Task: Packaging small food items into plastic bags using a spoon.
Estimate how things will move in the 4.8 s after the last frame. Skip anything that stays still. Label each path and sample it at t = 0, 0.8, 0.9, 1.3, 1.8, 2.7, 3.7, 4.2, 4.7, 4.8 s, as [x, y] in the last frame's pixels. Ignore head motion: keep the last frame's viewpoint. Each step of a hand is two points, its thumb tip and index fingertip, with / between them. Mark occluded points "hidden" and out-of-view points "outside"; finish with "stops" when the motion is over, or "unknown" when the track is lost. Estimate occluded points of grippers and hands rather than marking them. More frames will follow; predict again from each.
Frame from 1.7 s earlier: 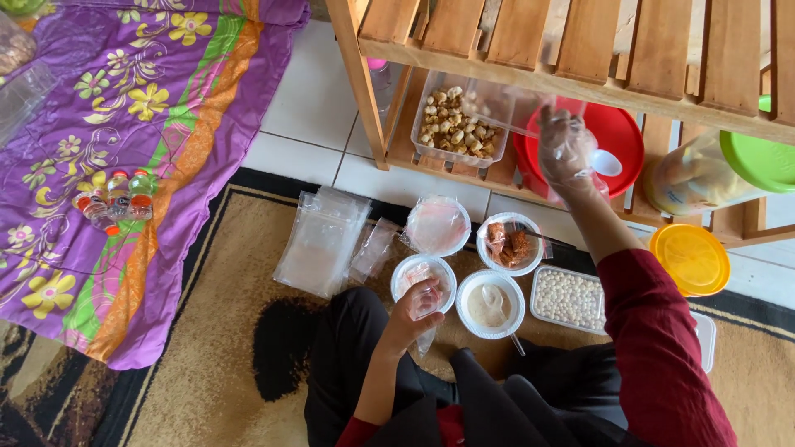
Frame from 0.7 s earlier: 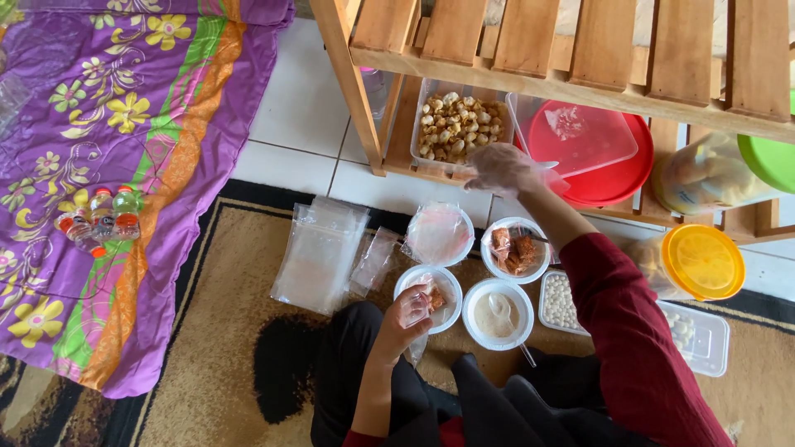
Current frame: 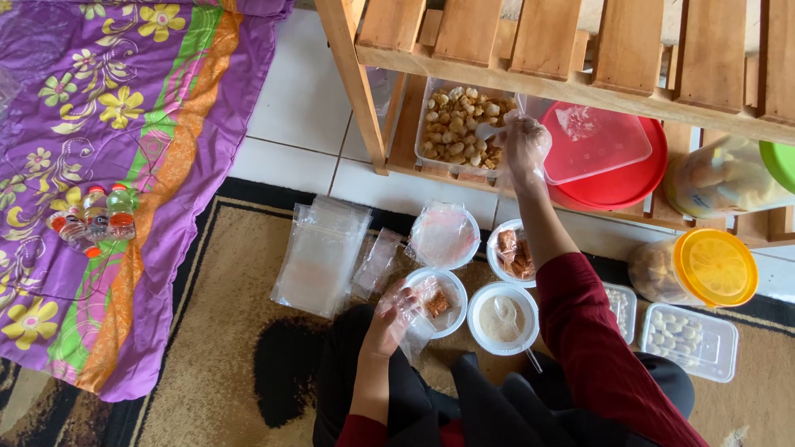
white plastic spoon: [503, 129] [497, 141] [498, 136] [479, 133] [465, 133] [472, 134] [492, 185] [566, 351] [574, 436] [575, 446]
small clear zip bag: [414, 322] [418, 316] [418, 316] [419, 320] [420, 318] [422, 316] [438, 324] [489, 422] outside outside
left hand: [398, 308]/[406, 279] [407, 306]/[416, 276] [406, 307]/[416, 277] [408, 308]/[418, 278] [410, 308]/[422, 278] [415, 307]/[426, 276] [425, 306]/[455, 281] [495, 389]/[530, 357] [556, 438]/[573, 404] [554, 428]/[568, 397]
right hand: [511, 116]/[500, 126] [501, 126]/[501, 135] [508, 122]/[506, 127] [497, 125]/[492, 125] [475, 122]/[470, 124] [470, 126]/[464, 128] [504, 165]/[508, 168] [568, 329]/[564, 319] [574, 434]/[558, 404] [563, 439]/[550, 418]

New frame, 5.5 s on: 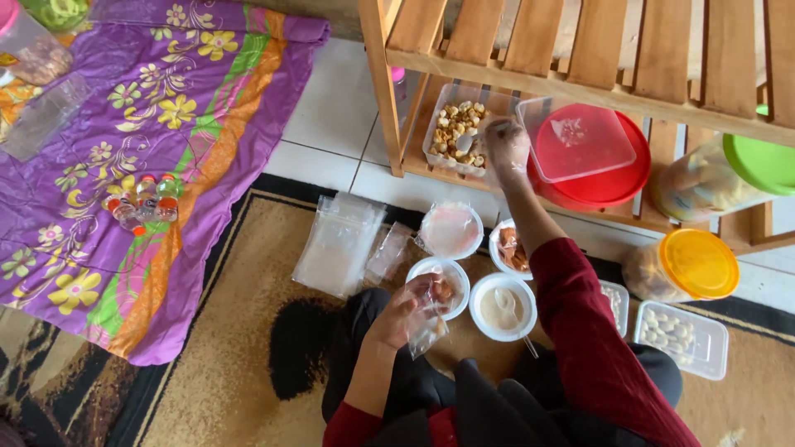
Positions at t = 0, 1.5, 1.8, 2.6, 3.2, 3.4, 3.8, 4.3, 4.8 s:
white plastic spoon: [478, 137] [468, 133] [471, 132] [562, 295] [590, 372] [582, 405] [618, 286] [497, 145] [473, 136]
small clear zip bag: [426, 323] [420, 315] [419, 319] [498, 381] [528, 417] [535, 416] [517, 388] [449, 333] [427, 313]
left hand: [415, 301]/[439, 277] [409, 295]/[430, 273] [403, 291]/[430, 271] [490, 333]/[540, 327] [537, 389]/[584, 357] [548, 389]/[586, 356] [514, 355]/[556, 334] [431, 299]/[463, 280] [403, 284]/[434, 268]
right hand: [489, 118]/[486, 130] [485, 127]/[479, 127] [492, 126]/[488, 131] [577, 267]/[564, 261] [602, 374]/[574, 338] [590, 402]/[566, 372] [645, 263]/[658, 239] [520, 134]/[507, 142] [477, 138]/[465, 135]

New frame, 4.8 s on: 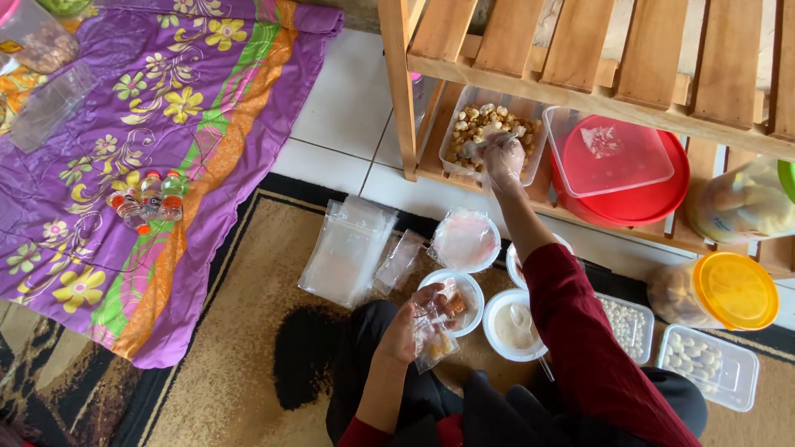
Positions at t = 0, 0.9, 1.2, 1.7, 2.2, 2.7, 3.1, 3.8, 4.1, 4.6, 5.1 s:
white plastic spoon: [489, 143] [508, 145] [537, 204] [577, 353] [608, 402] [648, 310] [575, 199] [483, 150] [477, 145] [486, 142] [518, 183]
small clear zip bag: [434, 335] [447, 344] [477, 369] [517, 442] outside [527, 428] [488, 380] [463, 330] [465, 332] [462, 338] [478, 354]
left hand: [410, 305]/[442, 286] [429, 308]/[460, 285] [454, 322]/[507, 300] [523, 392]/[572, 361] [573, 426]/[598, 386] [544, 397]/[569, 351] [488, 340]/[506, 303] [450, 298]/[470, 269] [453, 297]/[473, 268] [448, 305]/[467, 274] [467, 317]/[494, 276]
right hand: [493, 145]/[480, 141] [522, 133]/[518, 142] [553, 188]/[543, 189] [571, 347]/[560, 355] [609, 394]/[596, 393] [664, 289]/[666, 242] [601, 183]/[583, 191] [498, 143]/[485, 148] [490, 137]/[487, 137] [501, 135]/[498, 138] [547, 173]/[547, 174]

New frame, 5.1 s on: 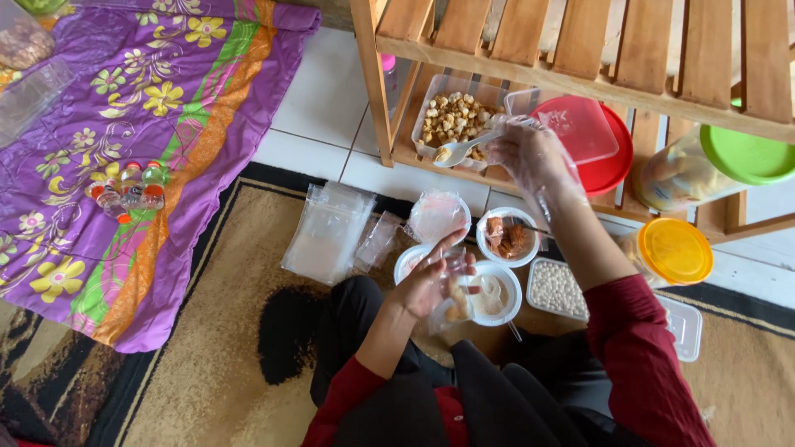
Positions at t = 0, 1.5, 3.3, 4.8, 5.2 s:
white plastic spoon: [481, 139] [674, 266] hidden [577, 295] [580, 317]
small clear zip bag: [452, 298] [486, 367] [400, 313] [482, 371] [529, 358]
left hand: [441, 261]/[465, 231] [479, 329]/[518, 291] [369, 287]/[394, 256] [463, 352]/[485, 295] [533, 347]/[538, 314]
right hand: [505, 129]/[504, 129] [727, 264]/[689, 231] [404, 109]/[412, 142] [542, 305]/[539, 287] [533, 364]/[530, 353]

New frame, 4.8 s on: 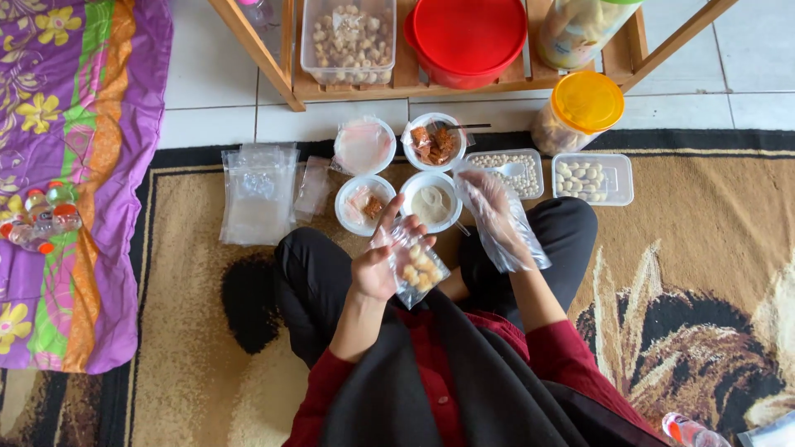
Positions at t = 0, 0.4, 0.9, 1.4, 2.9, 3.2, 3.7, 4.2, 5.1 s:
small clear zip bag: [414, 266] [453, 238] [456, 247] [455, 247] [460, 248] [453, 253] [458, 247] [459, 250] [454, 259]
left hand: [387, 252]/[401, 195] [452, 226]/[449, 193] [460, 246]/[463, 237] [453, 245]/[453, 237] [455, 244]/[452, 246] [450, 246]/[447, 249] [454, 247]/[454, 248] [452, 251]/[453, 250] [447, 252]/[446, 250]
right hand: [467, 192]/[462, 178] [459, 243]/[457, 235] [471, 237]/[478, 236] [473, 235]/[477, 245] [469, 242]/[476, 247] [461, 247]/[468, 241] [461, 247]/[465, 246] [461, 250]/[469, 249] [472, 255]/[481, 251]

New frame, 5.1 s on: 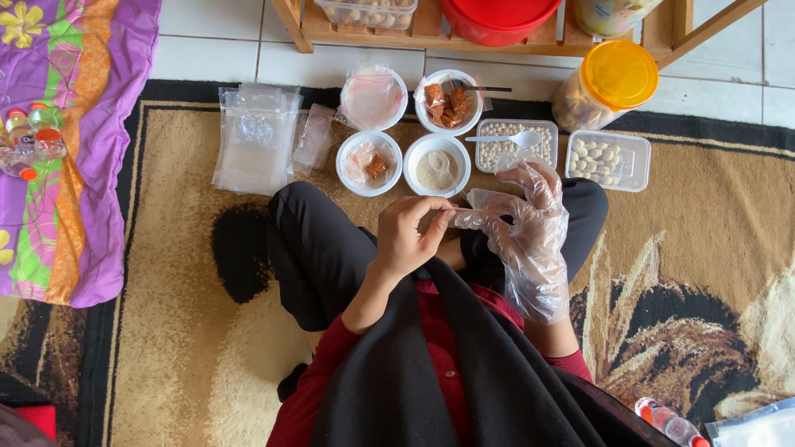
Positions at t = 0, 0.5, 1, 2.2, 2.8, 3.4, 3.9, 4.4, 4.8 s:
small clear zip bag: [460, 219] [459, 220] [467, 262] [450, 205] [459, 193] [468, 185] [454, 198] [454, 207] [462, 220]
left hand: [452, 210]/[451, 208] [444, 210]/[443, 213] [466, 246]/[465, 250] [439, 191]/[436, 181] [434, 192]/[438, 188] [455, 209]/[451, 199] [441, 200]/[430, 177] [446, 205]/[438, 177] [458, 221]/[454, 197]
right hand: [480, 215]/[489, 213] [489, 216]/[503, 214] [501, 176]/[534, 149] [460, 190]/[462, 188] [473, 185]/[488, 174] [483, 182]/[484, 179] [447, 223]/[464, 189] [481, 202]/[466, 182] [479, 191]/[473, 187]

